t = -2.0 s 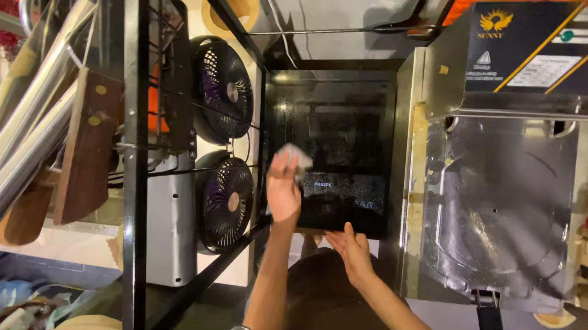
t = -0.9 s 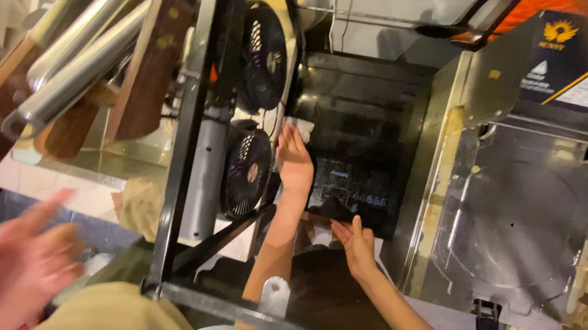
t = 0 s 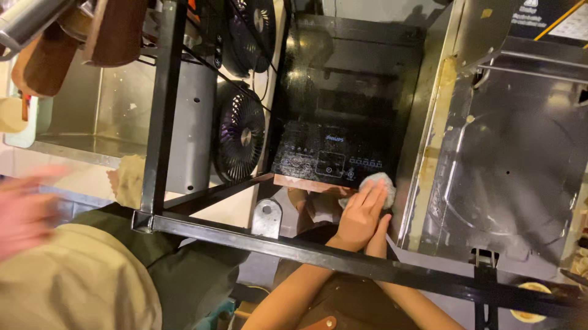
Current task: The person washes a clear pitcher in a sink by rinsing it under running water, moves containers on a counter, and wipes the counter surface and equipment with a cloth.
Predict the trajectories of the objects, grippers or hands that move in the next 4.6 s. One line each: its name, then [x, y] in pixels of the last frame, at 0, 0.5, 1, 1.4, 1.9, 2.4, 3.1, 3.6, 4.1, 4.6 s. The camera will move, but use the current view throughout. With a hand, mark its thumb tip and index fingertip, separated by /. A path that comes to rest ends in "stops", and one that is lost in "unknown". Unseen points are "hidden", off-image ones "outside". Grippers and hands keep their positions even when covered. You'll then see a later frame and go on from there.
grey cleaning cloth: [379, 189] [364, 170] [360, 166] [349, 185] [351, 212] outside outside outside outside outside
left hand: [380, 210]/[381, 189] [353, 182]/[359, 163] [354, 183]/[363, 162] [337, 202]/[353, 190] [334, 209]/[345, 197] outside outside outside outside outside
right hand: [388, 216]/[360, 207] [378, 198]/[367, 189] [371, 212]/[364, 205] [361, 216]/[353, 211] [355, 219]/[346, 214] [383, 229]/[373, 221] [391, 222]/[376, 215] [398, 217]/[383, 212] [399, 212]/[381, 206] [405, 210]/[384, 202]

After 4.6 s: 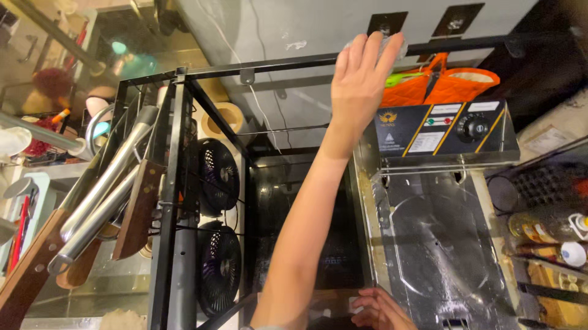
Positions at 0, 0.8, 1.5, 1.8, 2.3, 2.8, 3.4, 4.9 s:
grey cleaning cloth: [377, 46] [219, 65] outside outside [412, 296] [424, 199] [417, 221] [413, 201]
left hand: [373, 65]/[392, 32] [245, 101]/[256, 63] [365, 293]/[395, 301] [291, 308]/[306, 317] [412, 315]/[424, 306] [402, 233]/[415, 225] [402, 235]/[420, 227] [422, 214]/[423, 221]
right hand: [380, 295]/[362, 292] [379, 292]/[358, 290] [394, 290]/[370, 283] [382, 294]/[360, 290] outside outside outside outside

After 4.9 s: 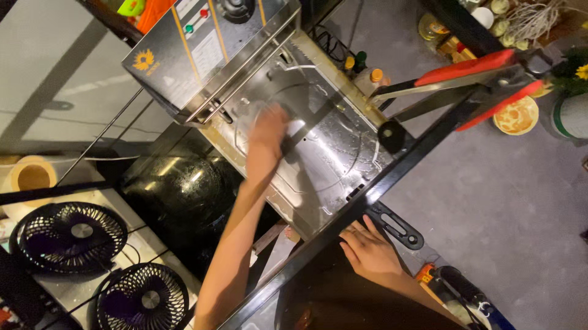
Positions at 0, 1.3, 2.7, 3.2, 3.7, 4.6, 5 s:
grey cleaning cloth: [265, 116] [320, 92] outside outside outside outside outside
left hand: [280, 121]/[288, 125] [308, 97]/[317, 71] outside outside outside outside outside
right hand: [344, 245]/[342, 232] [347, 242]/[337, 226] outside outside outside [27, 312]/[16, 303] outside

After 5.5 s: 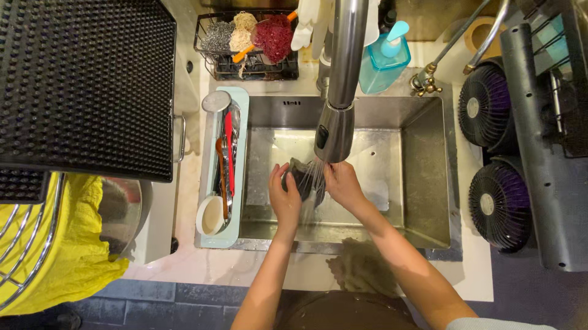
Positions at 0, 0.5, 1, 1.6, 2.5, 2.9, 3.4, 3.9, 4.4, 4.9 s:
grey cleaning cloth: [307, 180] [342, 175] [335, 176] [347, 151] [352, 199] [340, 189] [325, 177] [347, 166] hidden hidden
left hand: [293, 173]/[289, 163] [333, 169]/[327, 161] [326, 156]/[330, 152] [332, 154]/[329, 152] [365, 218]/[369, 209] [324, 151]/[313, 138] [350, 212]/[361, 199] [328, 179]/[329, 174] [324, 147]/[318, 144] [324, 146]/[319, 149]
right hand: [323, 165]/[317, 162] [337, 149]/[336, 149] [351, 142]/[346, 138] [365, 139]/[363, 134] [349, 160]/[324, 162] [327, 172]/[310, 175] [332, 175]/[322, 178] [346, 153]/[336, 149] [333, 161]/[325, 157] [332, 163]/[323, 159]

